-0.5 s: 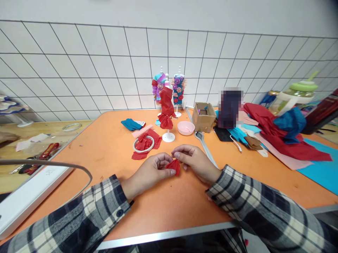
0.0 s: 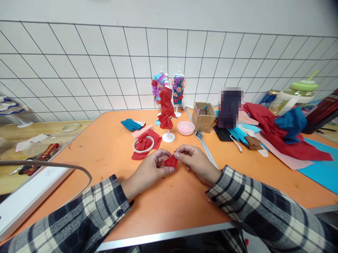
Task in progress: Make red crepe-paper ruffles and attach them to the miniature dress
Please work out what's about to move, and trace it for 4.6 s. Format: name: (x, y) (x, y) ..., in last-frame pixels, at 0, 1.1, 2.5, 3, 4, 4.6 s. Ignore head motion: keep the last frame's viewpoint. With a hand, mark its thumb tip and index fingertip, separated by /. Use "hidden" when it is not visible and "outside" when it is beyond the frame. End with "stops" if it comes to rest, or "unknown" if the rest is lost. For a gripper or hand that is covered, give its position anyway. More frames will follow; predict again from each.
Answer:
red crepe-paper ruffle: (171, 162) (170, 159) (171, 155) (166, 121) (165, 123) (166, 124)
left hand: (176, 169)/(171, 160) (176, 166)/(171, 157) (172, 160)/(168, 152) (171, 122)/(158, 96) (169, 111)/(166, 107) (169, 111)/(167, 108)
right hand: (173, 155)/(175, 156) (174, 153)/(176, 153) (175, 145)/(174, 149) (171, 119)/(170, 121) stops

